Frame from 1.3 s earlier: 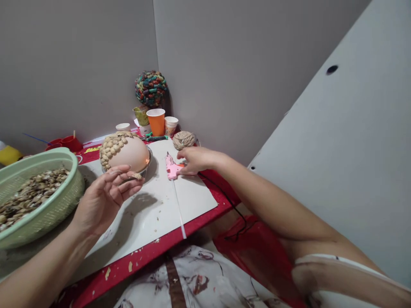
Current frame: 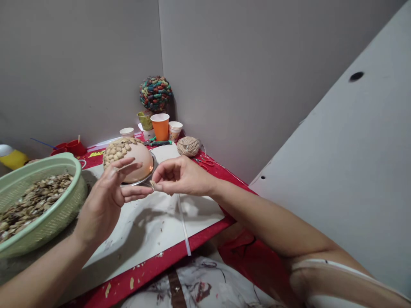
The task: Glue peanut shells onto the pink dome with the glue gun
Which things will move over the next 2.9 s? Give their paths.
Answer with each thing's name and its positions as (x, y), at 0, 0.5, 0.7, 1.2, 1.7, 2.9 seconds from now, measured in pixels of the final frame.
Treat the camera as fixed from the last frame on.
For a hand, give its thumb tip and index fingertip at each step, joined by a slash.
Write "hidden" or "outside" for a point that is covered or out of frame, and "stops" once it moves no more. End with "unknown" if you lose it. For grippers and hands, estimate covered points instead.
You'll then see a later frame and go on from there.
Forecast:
peanut shell: (155, 186) (139, 127) (132, 122) (130, 141) (130, 144) (131, 144)
left hand: (118, 168)/(133, 163) (37, 221)/(48, 201) unknown
right hand: (153, 193)/(157, 186) (132, 131)/(143, 129) (129, 128)/(136, 128) (134, 145)/(136, 146) (135, 146)/(138, 149) (136, 147)/(138, 149)

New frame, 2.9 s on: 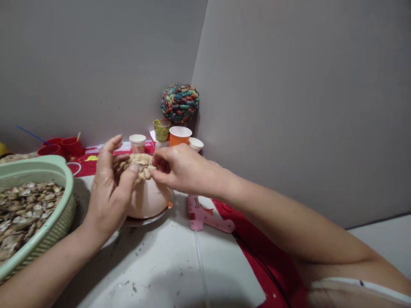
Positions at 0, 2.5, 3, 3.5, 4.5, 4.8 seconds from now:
peanut shell: (152, 169) (159, 165) (158, 166) hidden hidden hidden
right hand: (156, 171)/(157, 175) (159, 165)/(157, 172) (175, 133)/(179, 146) (169, 187)/(173, 188) (227, 216)/(212, 210) unknown

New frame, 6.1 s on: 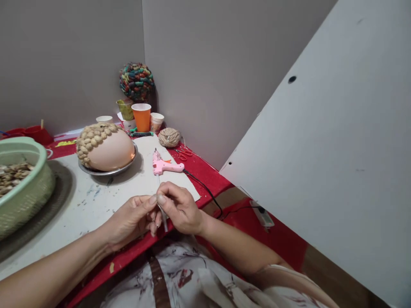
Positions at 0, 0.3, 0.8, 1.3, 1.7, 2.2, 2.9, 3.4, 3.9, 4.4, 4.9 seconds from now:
pink hot glue gun: (160, 164) (160, 164) (160, 164) (160, 164) (160, 164) (160, 164) (160, 164) (160, 164) (156, 166) (198, 149) (166, 185)
left hand: (160, 194)/(155, 221) (165, 209)/(158, 235) (169, 208)/(153, 227) (145, 197)/(143, 213) (129, 172)/(132, 170) (127, 172)/(140, 169) (118, 164)/(137, 160) (136, 179)/(130, 166) (141, 189)/(140, 175) (126, 180)/(120, 160) (133, 184)/(130, 166)
right hand: (156, 197)/(158, 204) (171, 169)/(173, 181) (156, 201)/(168, 209) (148, 169)/(156, 184) (156, 163)/(163, 184) (150, 178)/(152, 185) (154, 162)/(163, 179) (161, 165)/(165, 169) (167, 169)/(157, 158) (176, 158)/(176, 158) (152, 189)/(156, 191)

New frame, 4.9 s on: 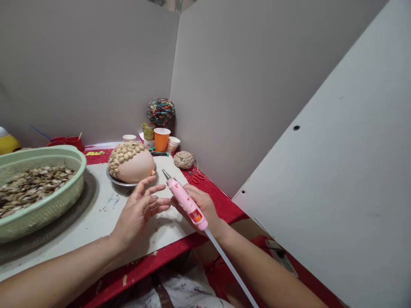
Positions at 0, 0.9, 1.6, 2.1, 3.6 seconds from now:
pink hot glue gun: (186, 202) (210, 189) (177, 191) (137, 198) (182, 146)
left hand: (158, 196)/(155, 180) (154, 185)/(151, 175) (155, 182)/(150, 194) (149, 175)/(143, 191) (128, 268)/(138, 262)
right hand: (172, 203)/(175, 206) (180, 194)/(184, 202) (164, 202)/(153, 202) (147, 204)/(142, 208) (162, 148)/(161, 148)

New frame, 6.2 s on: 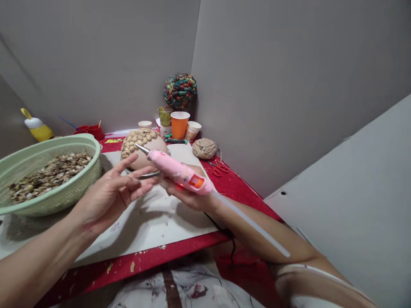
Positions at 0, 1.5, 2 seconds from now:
pink hot glue gun: (180, 174) (178, 134) (174, 137)
left hand: (137, 181)/(132, 155) (47, 175)/(41, 172) (40, 158)/(38, 152)
right hand: (157, 186)/(167, 187) (161, 134)/(164, 141) (162, 142)/(168, 148)

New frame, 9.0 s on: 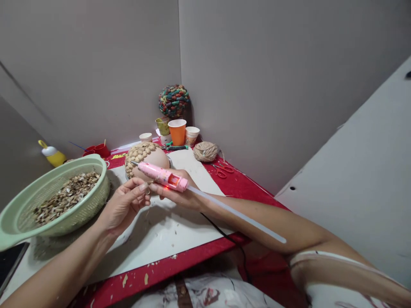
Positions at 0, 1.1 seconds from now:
peanut shell: (146, 187) (151, 199)
left hand: (150, 186)/(143, 189) (150, 200)/(143, 193)
right hand: (150, 188)/(155, 189) (150, 196)/(147, 193)

